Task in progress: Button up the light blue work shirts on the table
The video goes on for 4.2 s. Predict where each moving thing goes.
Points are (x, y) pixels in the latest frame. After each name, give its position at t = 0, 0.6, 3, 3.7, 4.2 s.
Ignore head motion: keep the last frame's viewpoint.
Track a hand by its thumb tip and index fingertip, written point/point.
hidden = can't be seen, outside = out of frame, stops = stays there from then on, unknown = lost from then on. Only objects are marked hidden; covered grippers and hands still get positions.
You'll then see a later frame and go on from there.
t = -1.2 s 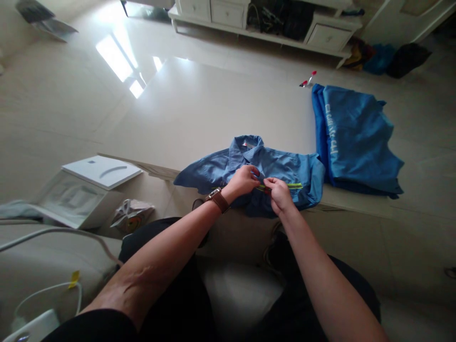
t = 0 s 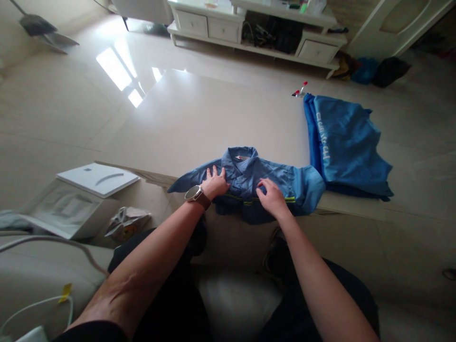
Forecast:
light blue work shirt with yellow stripe: (245, 188) (237, 165) (232, 160) stops
left hand: (229, 184)/(225, 169) (229, 131)/(223, 122) (278, 237)/(283, 232) (277, 235)/(282, 236) (275, 241)/(276, 234)
right hand: (257, 191)/(255, 188) (254, 140)/(253, 133) (296, 119)/(297, 118) (263, 150)/(265, 140) (264, 151)/(263, 141)

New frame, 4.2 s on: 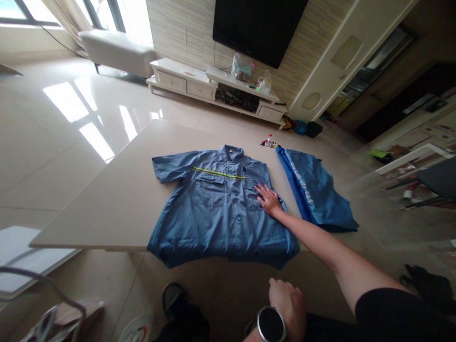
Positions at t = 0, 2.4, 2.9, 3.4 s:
right hand: (258, 198)/(254, 188) (208, 179)/(209, 173) (181, 175)/(182, 178) (207, 179)/(204, 173)

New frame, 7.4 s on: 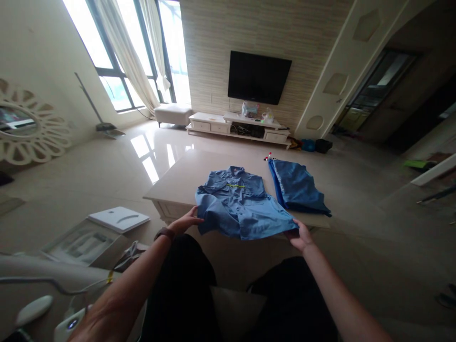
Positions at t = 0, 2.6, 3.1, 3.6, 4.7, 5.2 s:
light blue work shirt with yellow stripe: (239, 201) (248, 203) (289, 179) (311, 166) (290, 180) (280, 191)
stack of folded blue shirts: (297, 186) (297, 186) (297, 186) (297, 186) (297, 186) (260, 190)
left hand: (204, 214)/(201, 205) (187, 162)/(186, 165) unknown
right hand: (290, 220)/(289, 219) (304, 193)/(307, 192) (346, 172)/(352, 171) (316, 194)/(320, 193) (283, 198)/(280, 195) (267, 219)/(263, 209)

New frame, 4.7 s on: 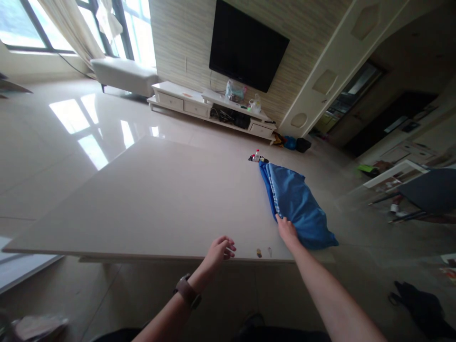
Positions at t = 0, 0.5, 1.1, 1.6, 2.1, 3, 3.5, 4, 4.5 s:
light blue work shirt with yellow stripe: (299, 204) (295, 231) (281, 234) (277, 232) (255, 222) (152, 182) (125, 180) (133, 174) (133, 174)
stack of folded blue shirts: (271, 195) (257, 217) (250, 223) (247, 219) (226, 207) (205, 181) (188, 173) stops
right hand: (282, 223)/(277, 216) (266, 263)/(260, 244) (287, 258)/(293, 242) (280, 252)/(289, 237) (255, 238)/(265, 225) (162, 197)/(183, 186) (133, 191)/(150, 182) (282, 237)/(277, 230) (283, 244)/(278, 233)

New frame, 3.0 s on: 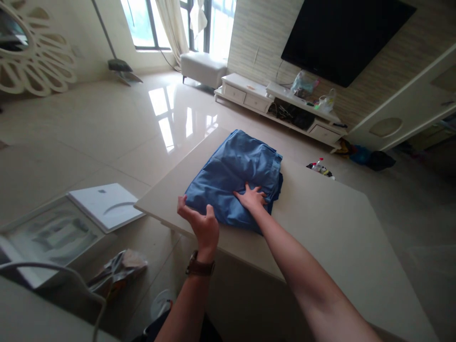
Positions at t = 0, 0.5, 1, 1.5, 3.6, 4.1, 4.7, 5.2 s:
light blue work shirt with yellow stripe: (234, 178) (208, 167) (214, 163) stops
stack of folded blue shirts: (276, 186) (253, 171) stops
left hand: (208, 207)/(189, 196) (218, 209)/(204, 196) (239, 219)/(233, 200) (229, 222)/(226, 208) outside outside outside unknown
right hand: (231, 191)/(248, 184) (211, 179)/(221, 173) (362, 285)/(351, 270) (357, 292)/(350, 274) outside unknown

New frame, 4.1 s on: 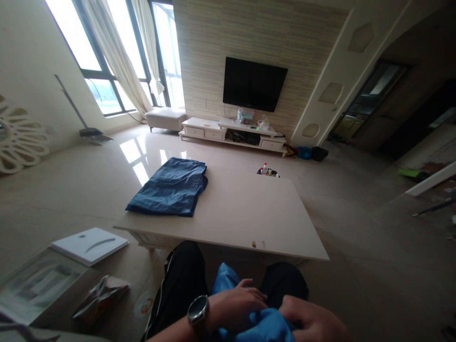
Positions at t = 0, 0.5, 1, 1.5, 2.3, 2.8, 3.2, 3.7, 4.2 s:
light blue work shirt with yellow stripe: (253, 318) (258, 296) (246, 275) (247, 240) (250, 184) (245, 217) stops
left hand: (254, 331)/(263, 328) (210, 277)/(208, 272) (179, 229)/(177, 230) (194, 199)/(189, 194) (198, 194)/(199, 194) (197, 247)/(201, 245) (198, 246)/(202, 245) (197, 245)/(201, 244) (201, 254)/(203, 253)
right hand: outside (305, 328)/(291, 299) (315, 296)/(301, 268) unknown

